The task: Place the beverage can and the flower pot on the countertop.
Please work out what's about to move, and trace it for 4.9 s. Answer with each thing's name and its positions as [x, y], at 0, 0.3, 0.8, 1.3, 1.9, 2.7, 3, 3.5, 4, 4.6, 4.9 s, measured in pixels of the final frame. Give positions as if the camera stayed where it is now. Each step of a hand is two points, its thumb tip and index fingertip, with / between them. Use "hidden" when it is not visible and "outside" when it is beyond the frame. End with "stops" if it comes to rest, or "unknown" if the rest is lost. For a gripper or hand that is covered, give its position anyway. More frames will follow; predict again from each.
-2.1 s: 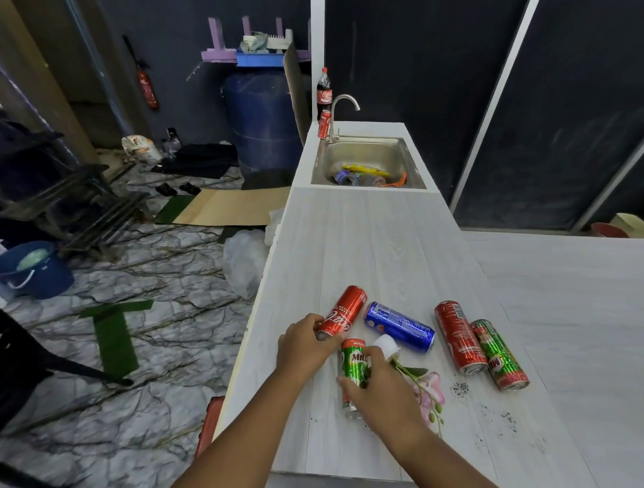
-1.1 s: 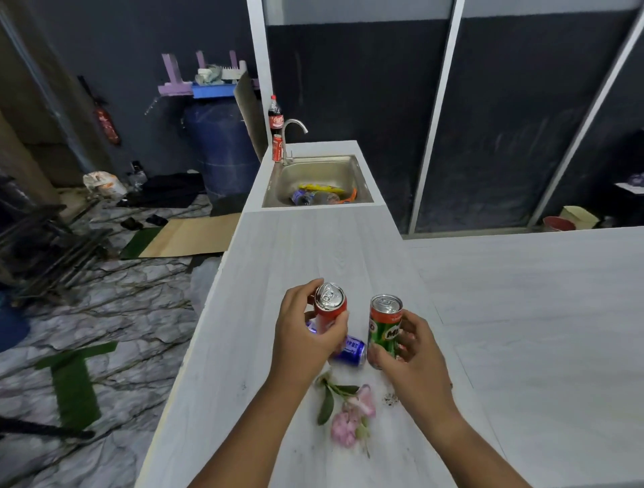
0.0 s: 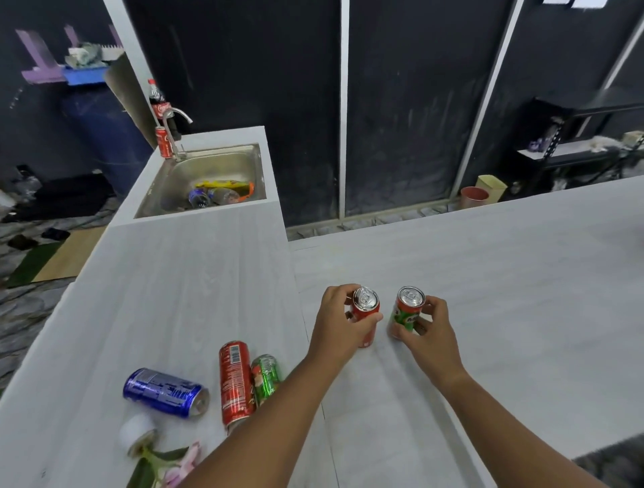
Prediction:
red Coca-Cola can: [236, 383] [236, 383] [236, 383] [237, 380] [251, 374] [308, 364] [353, 355] [377, 354] [379, 359] stops
green Milo can: [266, 377] [266, 377] [266, 377] [267, 395] [293, 390] [379, 369] [415, 358] [425, 352] stops
left hand: [380, 316]/[362, 288] [378, 325]/[350, 289] [257, 360]/[240, 339] [235, 396]/[212, 376] [256, 409]/[228, 378] [323, 374]/[310, 342] [378, 365]/[359, 329] [403, 363]/[375, 321] [324, 396]/[296, 352] [96, 429]/[79, 408] [72, 484]/[76, 451]
right hand: [393, 331]/[417, 302] [392, 335]/[418, 313] [362, 382]/[373, 363] [243, 429]/[272, 394] [282, 423]/[295, 387] [370, 383]/[394, 353] [411, 366]/[432, 333] [418, 365]/[435, 335] [389, 423]/[415, 393] [204, 430]/[214, 399] [163, 432]/[189, 383]

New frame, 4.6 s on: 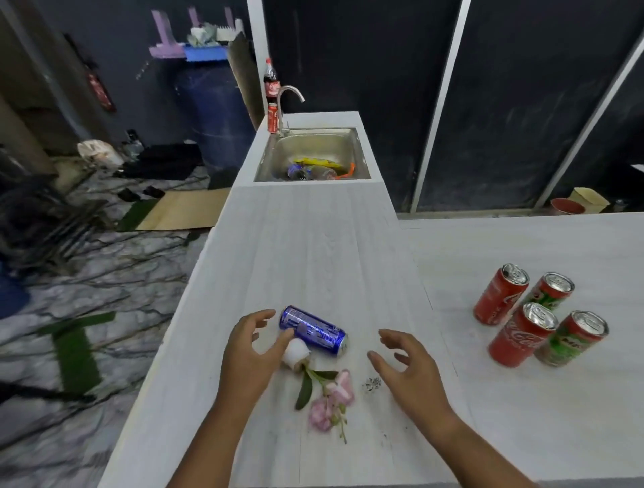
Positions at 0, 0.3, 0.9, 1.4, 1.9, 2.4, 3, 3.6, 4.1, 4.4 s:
blue Pepsi can: [313, 330] [313, 329] [356, 321] [441, 343] [592, 397] [600, 387] [587, 389] stops
left hand: [287, 336]/[272, 317] [252, 378]/[246, 355] [253, 362]/[249, 349] [378, 348]/[378, 332] [491, 393]/[492, 370] [488, 392]/[487, 373] [447, 410]/[450, 390] [267, 370]/[266, 349] [259, 383]/[254, 366] [259, 382]/[254, 367]
right hand: [369, 357]/[376, 334] [321, 355]/[336, 322] [349, 339]/[364, 310] [440, 349]/[464, 327] [588, 397]/[631, 380] [589, 396]/[635, 377] [530, 458]/[555, 436] [354, 379]/[356, 358] [294, 364]/[286, 340] [295, 355]/[294, 336]

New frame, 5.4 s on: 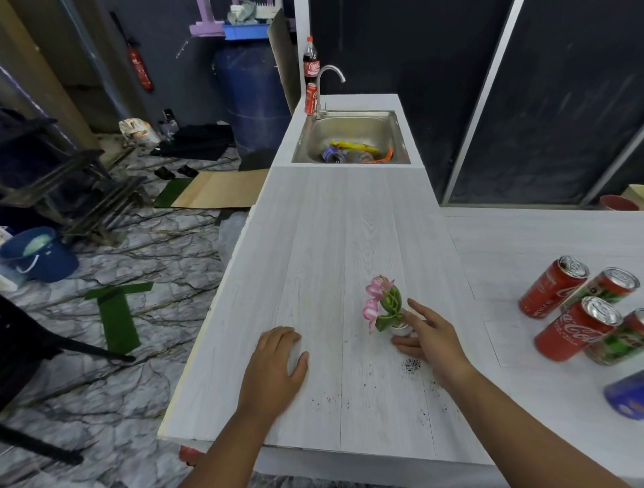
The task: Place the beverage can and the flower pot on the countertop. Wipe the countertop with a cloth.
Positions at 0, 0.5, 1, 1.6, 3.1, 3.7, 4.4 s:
small white pot with pink flowers: [389, 310] [392, 307] [411, 301] [488, 291] [495, 278] stops
left hand: [303, 354]/[298, 337] [303, 354]/[298, 338] [349, 347]/[336, 330] [418, 331]/[417, 318] [517, 404]/[515, 386] outside outside
right hand: [404, 313]/[405, 304] [395, 340]/[401, 309] [414, 324]/[420, 304] [481, 310]/[488, 297] [543, 421]/[575, 408] outside outside

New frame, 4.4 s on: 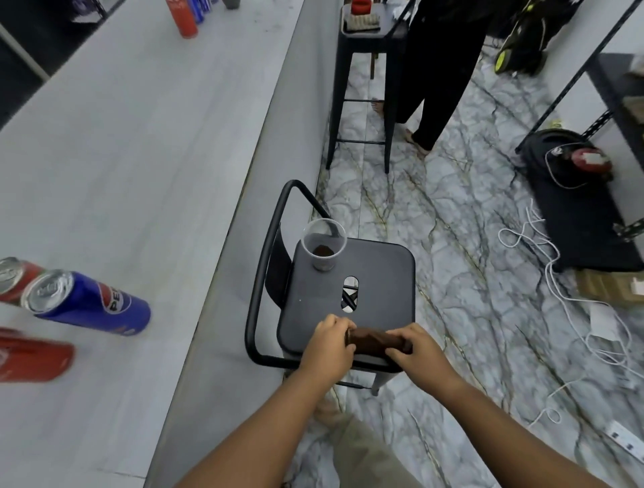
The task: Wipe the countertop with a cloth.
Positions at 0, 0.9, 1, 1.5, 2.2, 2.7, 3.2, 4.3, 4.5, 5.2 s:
brown cloth: [377, 343] [281, 372] [249, 389] outside outside outside outside outside outside outside
left hand: [353, 345]/[353, 332] [252, 383]/[248, 373] [217, 404]/[211, 393] outside outside outside outside outside outside outside
right hand: [391, 353]/[384, 339] [307, 361]/[294, 342] [272, 376]/[258, 358] outside outside outside outside outside outside outside

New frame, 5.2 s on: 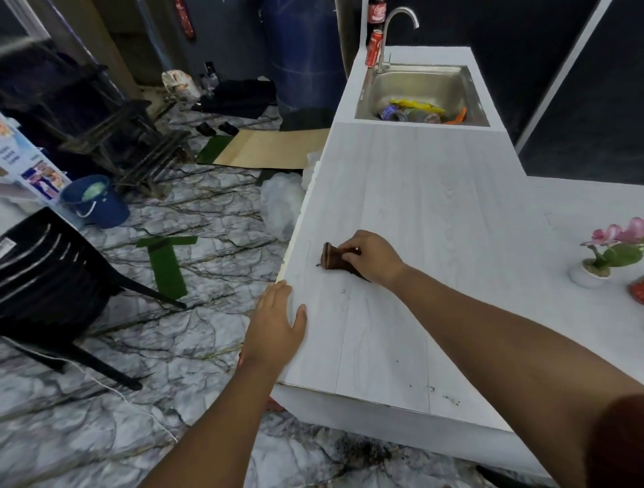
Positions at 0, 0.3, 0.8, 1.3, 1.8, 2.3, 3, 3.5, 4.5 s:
brown cloth: [339, 259] [337, 289] [348, 346] [328, 308] [347, 378] [360, 358] [387, 346] [424, 347] [394, 335]
left hand: [300, 308]/[288, 288] [290, 307]/[287, 288] [295, 308]/[288, 290] [295, 307]/[288, 289] [296, 307]/[288, 288] [296, 309]/[287, 290] [339, 325]/[321, 295] [338, 326]/[321, 297] [348, 329]/[330, 300]
right hand: [348, 256]/[340, 253] [347, 289]/[338, 283] [357, 343]/[346, 336] [338, 307]/[328, 299] [356, 360]/[344, 356] [372, 357]/[360, 346] [398, 349]/[387, 340] [436, 345]/[424, 335] [405, 335]/[394, 323]

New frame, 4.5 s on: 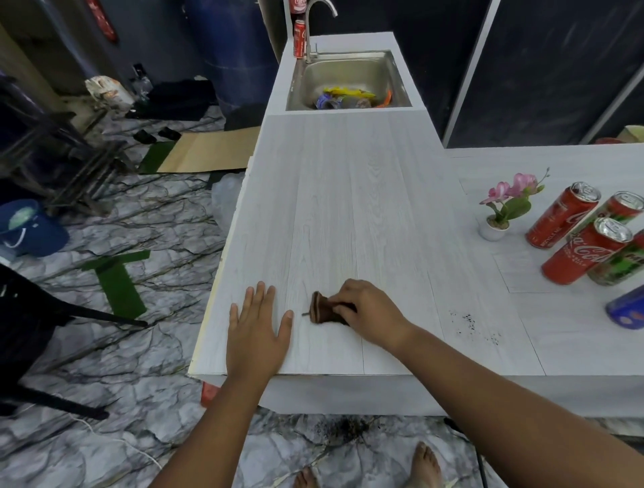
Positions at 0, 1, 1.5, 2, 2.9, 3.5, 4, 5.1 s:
brown cloth: [328, 310] [480, 319] [474, 316] [428, 335] [394, 342] [400, 308] [381, 371] [389, 315]
left hand: [286, 312]/[268, 288] [345, 312]/[325, 280] [345, 311]/[324, 279] [345, 312]/[325, 280] [343, 313]/[324, 281] [343, 313]/[325, 281] [318, 320]/[310, 290] [319, 320]/[310, 290]
right hand: [338, 308]/[328, 299] [492, 322]/[487, 313] [490, 316]/[487, 306] [438, 338]/[433, 328] [405, 349]/[399, 337] [408, 305]/[400, 295] [392, 368]/[381, 359] [401, 307]/[395, 299]

